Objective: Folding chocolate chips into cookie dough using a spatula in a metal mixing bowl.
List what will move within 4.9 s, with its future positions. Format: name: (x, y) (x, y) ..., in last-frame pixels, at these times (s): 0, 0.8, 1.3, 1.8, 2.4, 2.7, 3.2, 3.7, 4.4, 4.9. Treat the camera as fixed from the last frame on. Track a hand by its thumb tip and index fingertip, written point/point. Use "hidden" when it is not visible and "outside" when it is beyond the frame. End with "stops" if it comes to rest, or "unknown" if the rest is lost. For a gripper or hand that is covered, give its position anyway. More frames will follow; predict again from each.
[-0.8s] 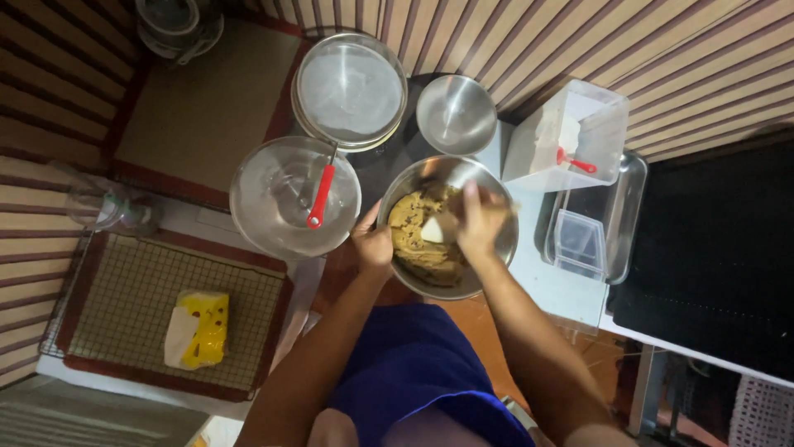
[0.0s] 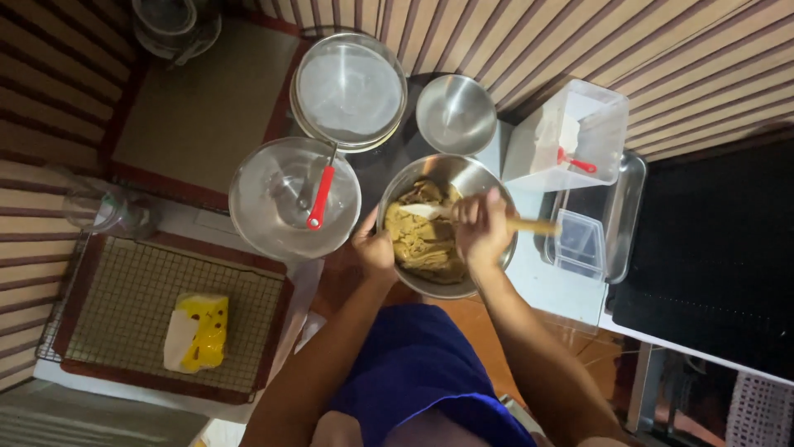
white spatula with wooden handle: (481, 220) (498, 261) (507, 212) (535, 329) (540, 247) (508, 238) (493, 340) (529, 216) (520, 298) (479, 323)
right hand: (498, 192)/(484, 222) (499, 238)/(511, 267) (511, 189)/(510, 217) (525, 315)/(522, 347) (569, 223)/(547, 255) (509, 213)/(504, 246) (495, 335)/(498, 361) (548, 190)/(538, 221) (522, 280)/(520, 315) (474, 308)/(475, 326)

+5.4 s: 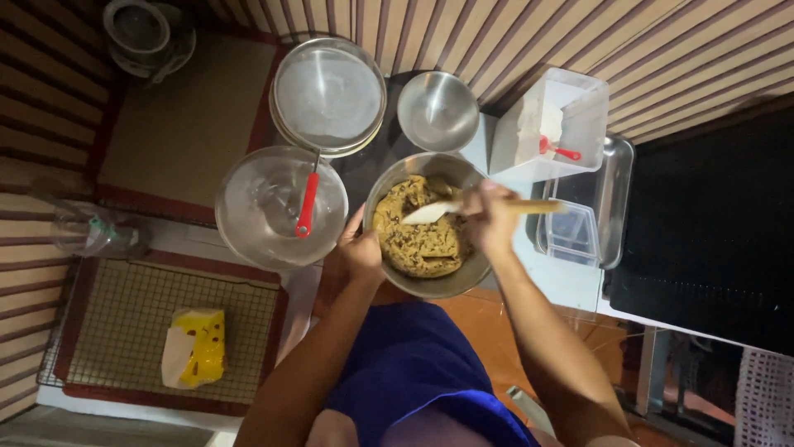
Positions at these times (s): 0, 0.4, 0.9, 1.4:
white spatula with wooden handle: (484, 207) (509, 287) (457, 317) (508, 194)
right hand: (482, 180)/(483, 216) (491, 265)/(496, 304) (450, 275)/(450, 304) (517, 169)/(507, 195)

